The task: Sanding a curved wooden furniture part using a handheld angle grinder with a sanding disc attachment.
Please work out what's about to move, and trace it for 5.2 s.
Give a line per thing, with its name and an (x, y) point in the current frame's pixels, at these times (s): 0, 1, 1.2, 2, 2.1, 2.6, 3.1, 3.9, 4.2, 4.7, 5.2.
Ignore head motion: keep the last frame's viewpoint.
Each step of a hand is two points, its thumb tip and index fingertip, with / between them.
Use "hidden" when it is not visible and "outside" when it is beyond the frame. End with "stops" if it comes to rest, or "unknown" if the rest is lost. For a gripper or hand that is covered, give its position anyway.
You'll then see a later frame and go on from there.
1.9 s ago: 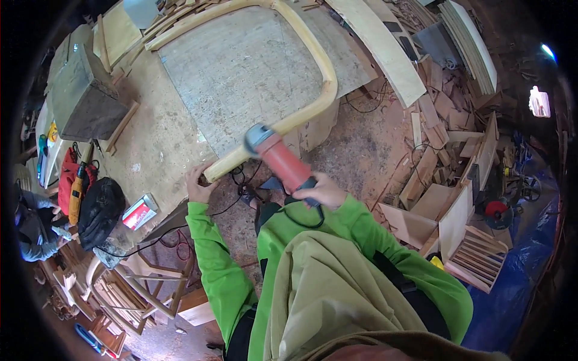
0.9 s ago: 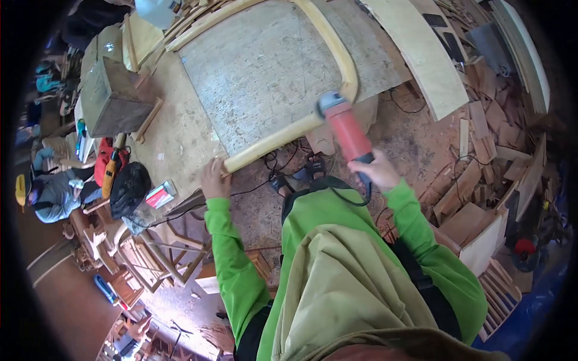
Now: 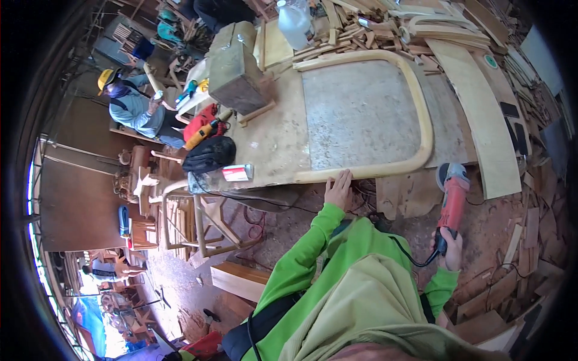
red angle grinder: (452, 203) (447, 209) (443, 209) (459, 230) (460, 229) (458, 217) (423, 196) (334, 196) (349, 198) (325, 199) (361, 195)
left hand: (348, 189)/(349, 171) (346, 187)/(348, 170) (325, 188)/(323, 170) (405, 173)/(404, 160) (406, 172)/(404, 163) (394, 172)/(396, 164) (325, 186)/(324, 172) (297, 200)/(296, 195) (321, 211)/(331, 211) (335, 219)/(340, 215) (372, 216)/(375, 215)
right hand: (443, 227)/(441, 228) (435, 234)/(434, 233) (434, 234)/(433, 233) (442, 256)/(440, 255) (442, 256)/(442, 255) (446, 245)/(443, 243) (415, 224)/(416, 223) (330, 224)/(336, 216) (335, 225)/(342, 220) (321, 229)/(329, 216) (359, 230)/(368, 216)

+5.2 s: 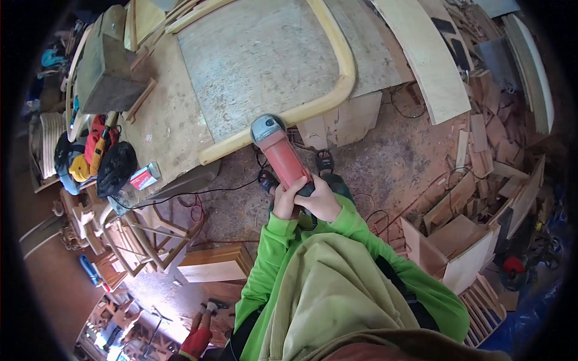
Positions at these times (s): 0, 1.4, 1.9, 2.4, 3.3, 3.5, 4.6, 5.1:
red angle grinder: (282, 155) (345, 127) (340, 129) (332, 134) (335, 133) (276, 161) (483, 100) (484, 131)
U-shaped wooden furniture frame: (335, 36) (335, 36) (335, 36) (335, 36) (335, 36) (335, 36) (321, 15) (319, 19)
left hand: (303, 177)/(306, 171) (370, 144)/(366, 141) (366, 141)/(362, 139) (358, 148)/(353, 145) (347, 157)/(344, 152) (294, 181)/(295, 175) (299, 119)/(282, 110) (345, 94)/(336, 81)
right hand: (293, 196)/(298, 175) (363, 165)/(356, 149) (361, 165)/(354, 149) (355, 170)/(347, 153) (337, 174)/(337, 158) (288, 200)/(291, 179) (463, 137)/(452, 116) (466, 162)/(458, 139)

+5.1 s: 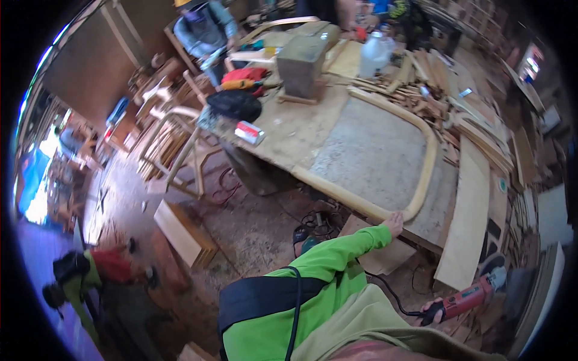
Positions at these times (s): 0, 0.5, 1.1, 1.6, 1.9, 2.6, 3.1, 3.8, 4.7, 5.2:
red angle grinder: (466, 299) (457, 321) (453, 316) (451, 310) (447, 308) (448, 294) (471, 303) (480, 267) (470, 277) (464, 270)
U-shaped wooden furniture frame: (426, 171) (425, 176) (429, 182) (428, 181) (428, 180) (456, 177) (460, 155) (462, 161) (407, 192) (402, 183)
left hand: (397, 228)/(400, 217) (381, 223)/(392, 211) (358, 212)/(371, 204) (355, 215)/(366, 205) (347, 207)/(355, 193) (381, 191)/(400, 176) (410, 122)/(410, 88) (406, 132)/(395, 102) (314, 197)/(318, 193) (368, 229)/(369, 224)
right hand: (439, 312)/(444, 298) (428, 329)/(437, 317) (425, 328)/(433, 316) (424, 324)/(429, 312) (420, 322)/(427, 311) (416, 316)/(427, 301) (429, 325)/(448, 301) (438, 300)/(455, 269) (433, 305)/(442, 285) (427, 298)/(436, 280)

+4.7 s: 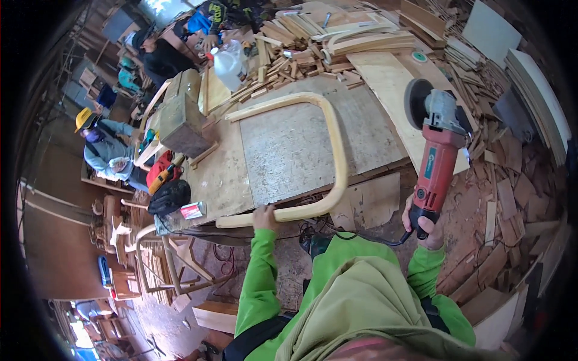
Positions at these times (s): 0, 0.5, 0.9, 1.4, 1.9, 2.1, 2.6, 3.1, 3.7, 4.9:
red angle grinder: (436, 162) (425, 162) (405, 170) (410, 177) (367, 202) (355, 215) (338, 221) (350, 201) (348, 201) (353, 186)
U-shaped wooden furniture frame: (337, 143) (323, 140) stops
left hand: (274, 215)/(273, 209) (326, 202)/(325, 198) (397, 245)/(391, 204) (401, 246)/(389, 205) (388, 221)/(385, 213) (377, 233)/(375, 225) (364, 225)/(357, 222) (374, 206)/(365, 205) (372, 204)/(363, 203) (371, 190)/(364, 191)
right hand: (423, 217)/(419, 191) (411, 217)/(408, 193) (395, 219)/(391, 199) (399, 223)/(406, 200) (375, 240)/(375, 223) (368, 249)/(364, 230) (360, 245)/(355, 224) (370, 228)/(363, 211) (369, 224)/(362, 209) (371, 210)/(368, 199)

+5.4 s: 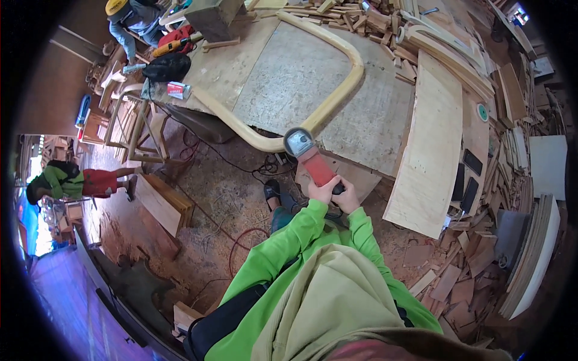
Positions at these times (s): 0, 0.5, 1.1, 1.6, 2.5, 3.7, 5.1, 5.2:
red angle grinder: (314, 163) (321, 161) (349, 144) (392, 165) (414, 209) (367, 123) (360, 125) (360, 125)
left hand: (336, 176)/(329, 174) (341, 173)/(334, 171) (363, 166)/(353, 158) (377, 192)/(364, 170) (379, 238)/(371, 233) (365, 150)/(351, 145) (138, 213)/(147, 206) (118, 261)/(124, 257)
right hand: (327, 193)/(331, 177) (331, 191)/(336, 177) (348, 178)/(355, 166) (374, 170)/(382, 160) (403, 202)/(409, 196) (364, 237)/(366, 232) (294, 152)/(302, 147) (274, 132)/(284, 125)

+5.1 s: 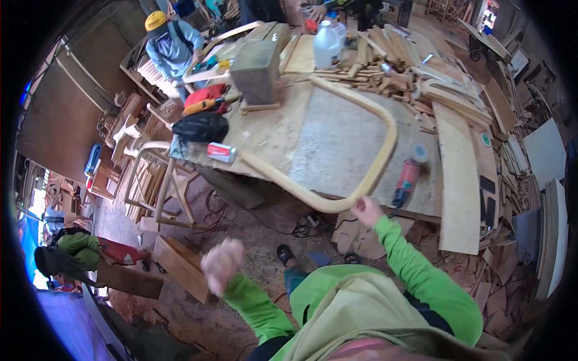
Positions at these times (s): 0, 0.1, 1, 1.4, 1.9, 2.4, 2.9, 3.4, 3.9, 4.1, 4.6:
U-shaped wooden furniture frame: (381, 161) (386, 161) (381, 140) (405, 105) (410, 96) (420, 99) (417, 98) (414, 97) (400, 103) (379, 113) (352, 260)
large gray block: (256, 74) (256, 74) (256, 74) (256, 74) (261, 71) (272, 76) (272, 76) (274, 95) (272, 99) (275, 97) (278, 99)
left hand: (225, 284)/(233, 275) (194, 339)/(203, 333) (139, 310)/(153, 309) (215, 106)/(219, 105) (234, 80)/(242, 85) (248, 86)/(258, 89) (247, 90)/(257, 90) (247, 112)/(258, 111) (249, 123)/(260, 122) (252, 118)/(263, 120) (253, 115)/(264, 117)
right hand: (352, 209)/(357, 204) (332, 193)/(341, 185) (315, 150)/(330, 138) (351, 76)/(369, 65) (374, 46)/(390, 36) (391, 43)/(409, 38) (385, 43)/(407, 36) (378, 42)/(396, 29) (353, 72)/(377, 66) (340, 90)/(368, 82) (452, 281)/(466, 286)

